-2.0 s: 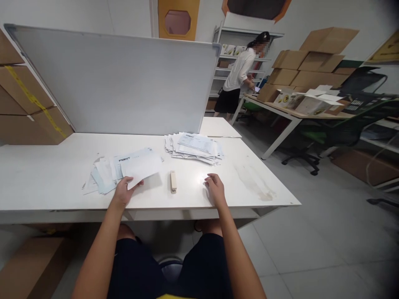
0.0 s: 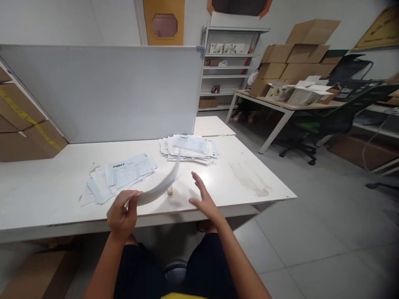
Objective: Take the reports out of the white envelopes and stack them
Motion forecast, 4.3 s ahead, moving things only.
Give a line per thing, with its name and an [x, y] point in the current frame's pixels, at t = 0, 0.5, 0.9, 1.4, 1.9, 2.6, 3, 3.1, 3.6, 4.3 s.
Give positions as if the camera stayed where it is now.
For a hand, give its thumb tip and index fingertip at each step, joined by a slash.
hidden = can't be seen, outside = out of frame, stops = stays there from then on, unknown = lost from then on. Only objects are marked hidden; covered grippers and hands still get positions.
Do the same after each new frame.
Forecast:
blank white paper sheets: [161, 187] [194, 188] [195, 190] [193, 195] [194, 214] [197, 207] [217, 186] [214, 171] [190, 149] [187, 151]
pale blue PONY report with printed table: [131, 169] [131, 169] [131, 169] [131, 169] [131, 169] [131, 169] [131, 169] [131, 169] [131, 169] [126, 176]
cream stapler: [170, 191] [170, 191] [170, 191] [170, 191] [170, 191] [173, 181] [172, 190] [171, 190] [171, 188] [171, 185]
left hand: [136, 196]/[129, 194] [168, 191]/[162, 185] [171, 191]/[170, 190] [166, 197]/[167, 197] [152, 218]/[156, 216] [174, 200]/[179, 187] [176, 195]/[174, 176] [177, 194]/[174, 176] [172, 194]/[176, 183] [146, 181]/[135, 171]
right hand: [189, 195]/[194, 173] [215, 188]/[214, 186] [216, 191]/[213, 189] [214, 198]/[211, 199] [216, 216]/[215, 210] [220, 211]/[218, 200] [239, 196]/[243, 186] [236, 181]/[240, 171] [206, 150]/[210, 145] [194, 198]/[196, 185]

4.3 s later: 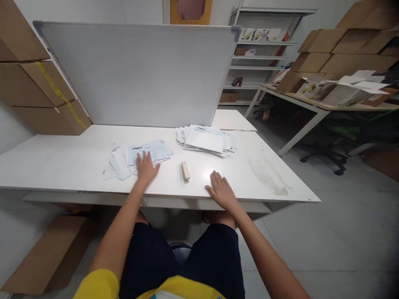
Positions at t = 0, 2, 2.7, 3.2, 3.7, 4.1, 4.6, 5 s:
pale blue PONY report with printed table: [148, 153] [192, 200] [198, 201] [208, 188] [210, 190] stops
left hand: [161, 164]/[151, 153] [169, 219]/[182, 203] [171, 217]/[185, 207] [180, 208]/[188, 195] [186, 210]/[191, 197] [188, 210]/[192, 195] [183, 206]/[190, 193] [155, 167]/[150, 155]

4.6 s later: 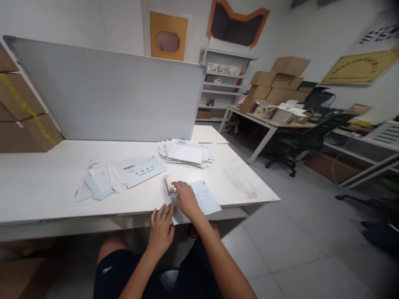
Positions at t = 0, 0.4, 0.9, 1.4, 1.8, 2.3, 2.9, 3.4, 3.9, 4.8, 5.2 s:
pale blue PONY report with printed table: [197, 201] [198, 203] [204, 142] [187, 152] stops
PONY Testing Report with red stamp: [142, 170] [142, 170] [142, 169] [141, 167] [142, 171] [154, 168] [193, 238] [191, 221] [192, 211] [192, 214] [192, 208]
left hand: [170, 222]/[177, 207] [140, 183]/[134, 171] [137, 183]/[136, 175] [136, 183]/[137, 178] [138, 184]/[134, 177] [141, 192]/[144, 193] [159, 244]/[167, 229] [167, 249]/[162, 229] [166, 231]/[162, 219] [175, 228]/[174, 214] [179, 221]/[180, 219]
right hand: [182, 195]/[174, 187] [216, 216]/[205, 202] [205, 159]/[205, 148] [190, 162]/[194, 157] [189, 164]/[195, 159] [190, 175]/[186, 176] [230, 233]/[206, 234] [209, 223]/[207, 218] [210, 204]/[215, 193] [212, 206]/[211, 195] [211, 201]/[212, 191]

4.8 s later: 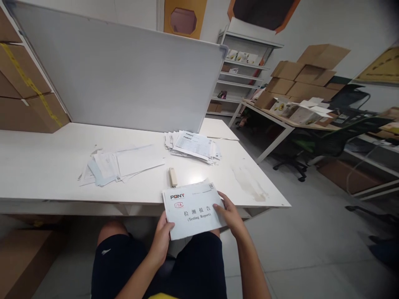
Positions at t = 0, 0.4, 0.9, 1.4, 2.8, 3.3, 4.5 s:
PONY Testing Report with red stamp: [193, 210] [194, 204] [190, 200] [199, 202] [241, 184] [200, 147] [199, 148]
left hand: [174, 222]/[174, 207] [179, 216]/[180, 213] [178, 214]/[178, 216] [179, 209]/[178, 219] [162, 213]/[162, 214] [136, 175]/[133, 168] [130, 174]/[131, 176]
right hand: [214, 203]/[214, 192] [213, 198]/[216, 187] [207, 192]/[205, 184] [182, 189]/[174, 187] [249, 208]/[241, 196] [197, 160]/[194, 154] [201, 169]/[198, 167]

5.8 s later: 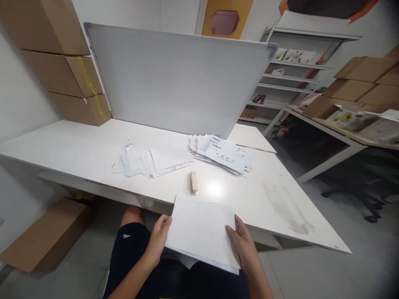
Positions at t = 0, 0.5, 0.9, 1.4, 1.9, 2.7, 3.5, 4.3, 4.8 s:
white sheets with bluish edge: [203, 231] [216, 214] [223, 214] [222, 213] [186, 216] [242, 148] [231, 155] stops
loose white paper sheets: hidden hidden hidden hidden hidden [174, 157] [192, 169] [195, 155] [189, 157]
left hand: [173, 217]/[171, 226] [195, 215]/[191, 223] [195, 213]/[191, 223] [195, 215]/[192, 217] [163, 223]/[162, 221] [166, 168]/[164, 161] [170, 173]/[174, 174] [170, 168]/[167, 153] [167, 164]/[167, 167]
right hand: [227, 223]/[230, 213] [234, 199]/[233, 186] [197, 197]/[188, 194] [188, 198]/[187, 185] [180, 246]/[174, 221] [232, 161]/[230, 154] [209, 163]/[202, 163] [207, 161]/[207, 158] [204, 162]/[203, 159]

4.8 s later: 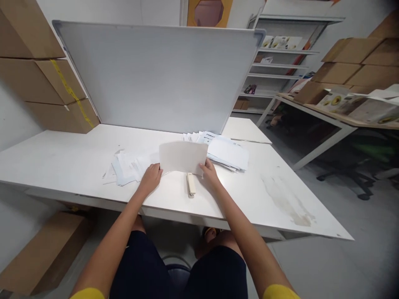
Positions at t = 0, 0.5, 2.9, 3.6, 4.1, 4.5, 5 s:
loose white paper sheets: [183, 158] [209, 187] [281, 166] [153, 164] [198, 226] [198, 286] [173, 272]
left hand: [162, 169]/[162, 171] [158, 167]/[160, 169] [163, 178]/[170, 169] [139, 179]/[136, 173] [178, 222]/[177, 214] [171, 266]/[176, 252] [152, 252]/[156, 242]
right hand: [199, 163]/[198, 159] [229, 192]/[228, 190] [281, 193]/[287, 175] [218, 181]/[218, 171] [245, 215]/[235, 216] unknown

